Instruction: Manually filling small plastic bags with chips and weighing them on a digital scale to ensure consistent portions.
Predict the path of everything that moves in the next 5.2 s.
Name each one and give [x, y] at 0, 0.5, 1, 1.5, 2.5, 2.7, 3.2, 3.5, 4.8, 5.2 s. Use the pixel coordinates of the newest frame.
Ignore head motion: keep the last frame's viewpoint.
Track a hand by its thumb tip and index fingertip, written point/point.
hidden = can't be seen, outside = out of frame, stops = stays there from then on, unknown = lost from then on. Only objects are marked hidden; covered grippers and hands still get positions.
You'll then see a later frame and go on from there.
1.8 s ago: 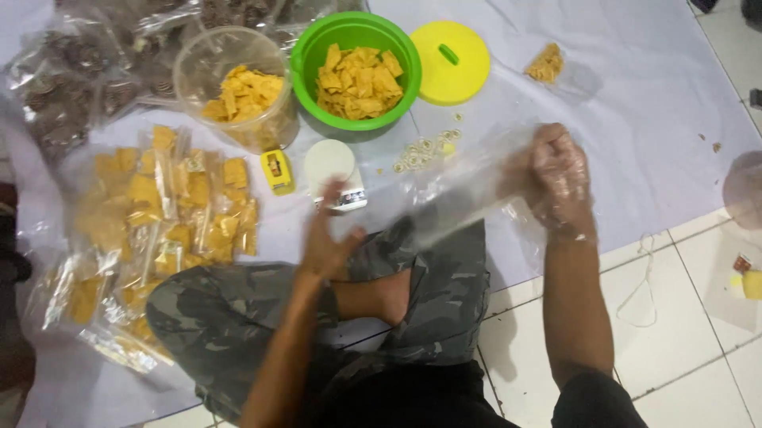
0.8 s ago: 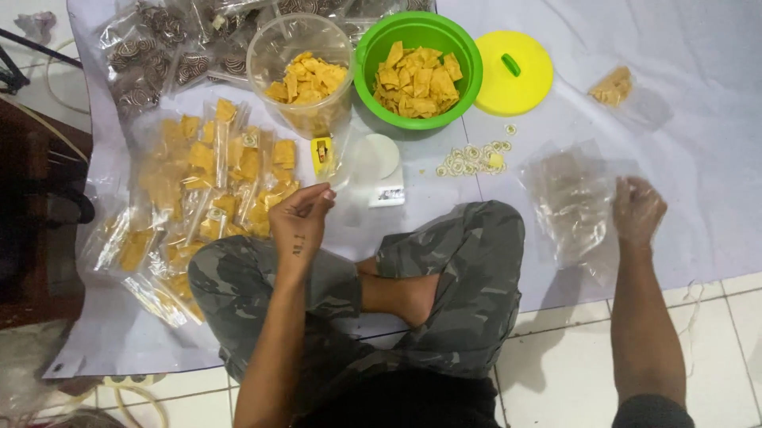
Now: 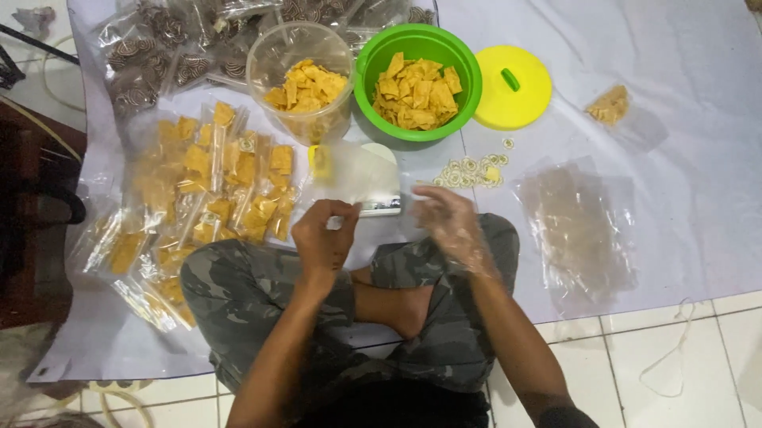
small clear plastic bag: [351, 176] [310, 175] [316, 159] [291, 156] [306, 158] [310, 161] [297, 150] [306, 150] stops
yellow chip pieces: hidden hidden hidden hidden [305, 83] [325, 151] hidden hidden hidden hidden
left hand: [355, 207]/[351, 213] [337, 206]/[323, 201] [332, 187]/[325, 175] [307, 181]/[306, 180] [321, 181]/[321, 167] [323, 178]/[321, 166] [307, 169]/[303, 158] [321, 170]/[316, 159] [316, 163]/[312, 156] [314, 164]/[310, 155]
right hand: [414, 206]/[408, 186] [339, 181]/[334, 175] [330, 175]/[334, 168] [315, 112]/[309, 109] [314, 92]/[297, 81] [330, 156]/[323, 146] [324, 112]/[321, 118] [331, 86]/[335, 75] [317, 93]/[298, 56] [319, 87]/[323, 75]

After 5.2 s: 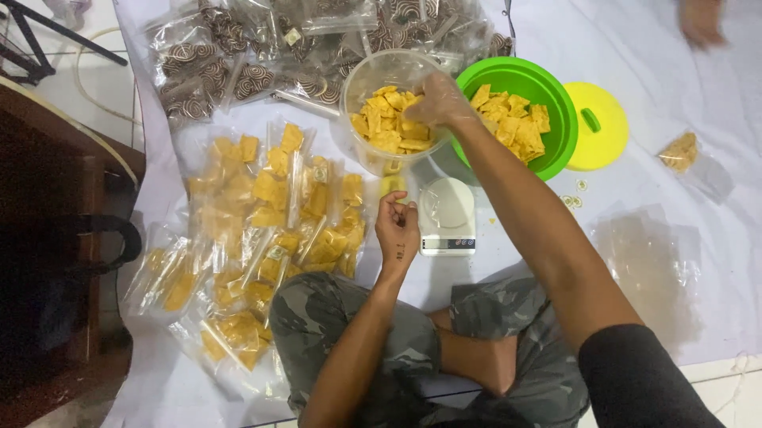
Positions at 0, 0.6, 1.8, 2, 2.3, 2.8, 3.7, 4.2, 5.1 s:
small clear plastic bag: [399, 188] [408, 206] [437, 229] [433, 236] [455, 239] [469, 244] [455, 236] [458, 213] [458, 215]
yellow chip pieces: [413, 109] [431, 204] hidden hidden hidden hidden hidden hidden hidden
left hand: [409, 205]/[406, 196] [409, 217]/[409, 194] [429, 244]/[424, 199] [378, 227]/[373, 196] [435, 254]/[441, 213] [453, 272]/[452, 252] [431, 240]/[426, 219] [434, 226]/[422, 199] [412, 234]/[411, 217]
right hand: [410, 117]/[412, 103] [435, 211]/[434, 191] [437, 214]/[440, 194] [437, 219]/[428, 218] [483, 196]/[472, 196] [504, 216]/[500, 214] [552, 199]/[515, 207] [499, 214]/[500, 209] [501, 219]/[501, 220]

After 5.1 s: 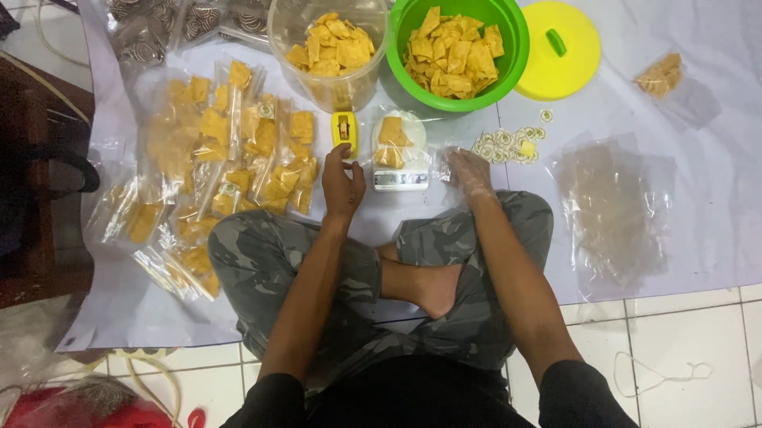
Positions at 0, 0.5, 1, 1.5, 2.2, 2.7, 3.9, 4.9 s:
small clear plastic bag: [405, 145] [422, 183] [396, 205] [391, 226] [390, 221] [389, 217] [394, 230] [391, 228]
left hand: [353, 163]/[348, 143] [391, 194]/[369, 141] [375, 196]/[379, 191] [342, 217]/[366, 221] [341, 217]/[353, 211] [346, 226]/[362, 222] [337, 221]/[356, 220] [342, 227]/[352, 223]
right hand: [444, 145]/[451, 150] [450, 172]/[436, 170] [433, 198]/[432, 183] [445, 194]/[441, 199] [440, 199]/[444, 193] [438, 203]/[445, 196] [441, 202]/[440, 200] [421, 233]/[419, 218]

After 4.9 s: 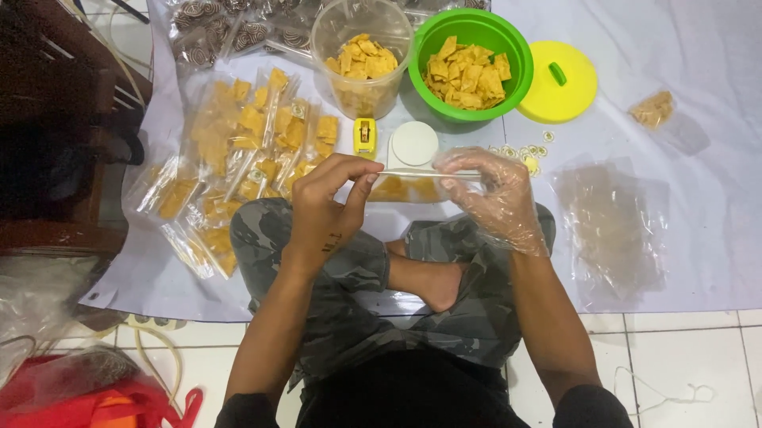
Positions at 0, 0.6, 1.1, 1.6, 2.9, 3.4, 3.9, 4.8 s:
small clear plastic bag: [411, 187] [416, 214] [411, 223] [450, 206] [441, 200] [447, 187] [462, 187] [413, 214]
left hand: [373, 170]/[383, 164] [406, 206]/[410, 181] [399, 200]/[406, 198] [264, 218]/[262, 210] [222, 254]/[238, 265] unknown
right hand: [439, 181]/[438, 170] [429, 201]/[427, 196] [432, 220]/[428, 215] [476, 193]/[476, 181] [472, 178]/[470, 177] [480, 165]/[475, 164] [495, 167]/[492, 162] [447, 187]/[440, 178]

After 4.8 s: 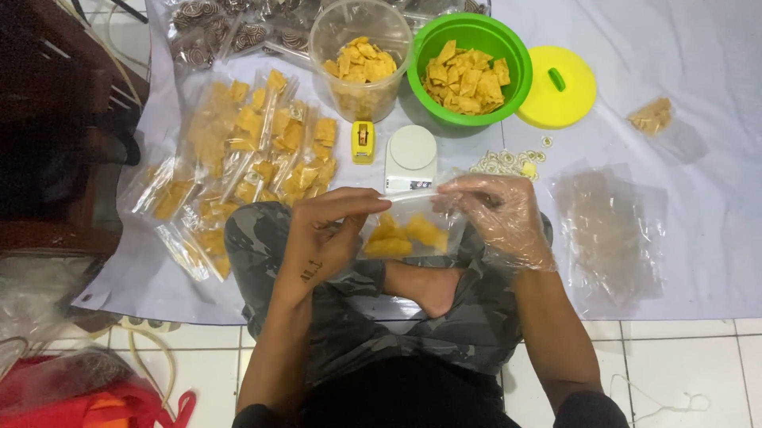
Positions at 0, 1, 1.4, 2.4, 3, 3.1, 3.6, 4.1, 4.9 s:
small clear plastic bag: [411, 226] [409, 220] [410, 215] [405, 216] [442, 179] [443, 172] [436, 169] [431, 169] [431, 176]
left hand: [369, 200]/[390, 198] [362, 195]/[390, 203] [372, 200]/[389, 189] [388, 213]/[402, 195] [303, 278]/[268, 250] [322, 280]/[307, 269] [364, 139]/[358, 150] [363, 151]/[364, 157] [367, 156]/[368, 167]
right hand: [446, 199]/[438, 189] [453, 194]/[449, 193] [452, 193]/[451, 179] [416, 219]/[404, 199] [458, 168]/[456, 165] [460, 161]/[457, 157] [451, 161]/[448, 157] [444, 163]/[442, 160] [443, 168]/[442, 165]

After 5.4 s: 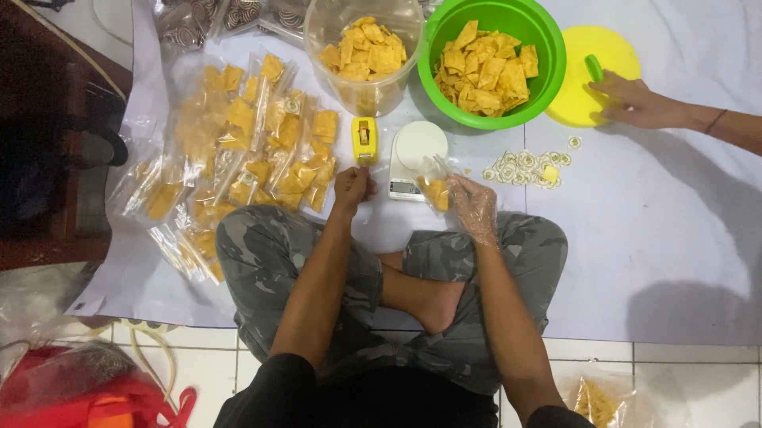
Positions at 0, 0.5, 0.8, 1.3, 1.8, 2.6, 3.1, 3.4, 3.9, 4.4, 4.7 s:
small clear plastic bag: [436, 188] [435, 180] [425, 198] [399, 227] [400, 232] [404, 236] [407, 235] [406, 233] [408, 242] [412, 263] [373, 230]
left hand: [367, 165]/[367, 177] [371, 166]/[376, 177] [389, 189]/[375, 171] [382, 203]/[360, 187] [400, 239]/[403, 239] [391, 224]/[400, 241] [401, 225]/[406, 242] [404, 223]/[404, 233] [400, 248]/[388, 242] [410, 248]/[415, 242] [356, 225]/[355, 217]
right hand: [450, 179]/[448, 175] [448, 171]/[444, 165] [432, 187]/[427, 182] [421, 223]/[417, 214] [422, 226]/[416, 219] [415, 233]/[410, 228] [413, 235]/[412, 233] [411, 239]/[412, 238] [420, 237]/[417, 238] [416, 263]/[416, 259] [456, 241]/[459, 213]

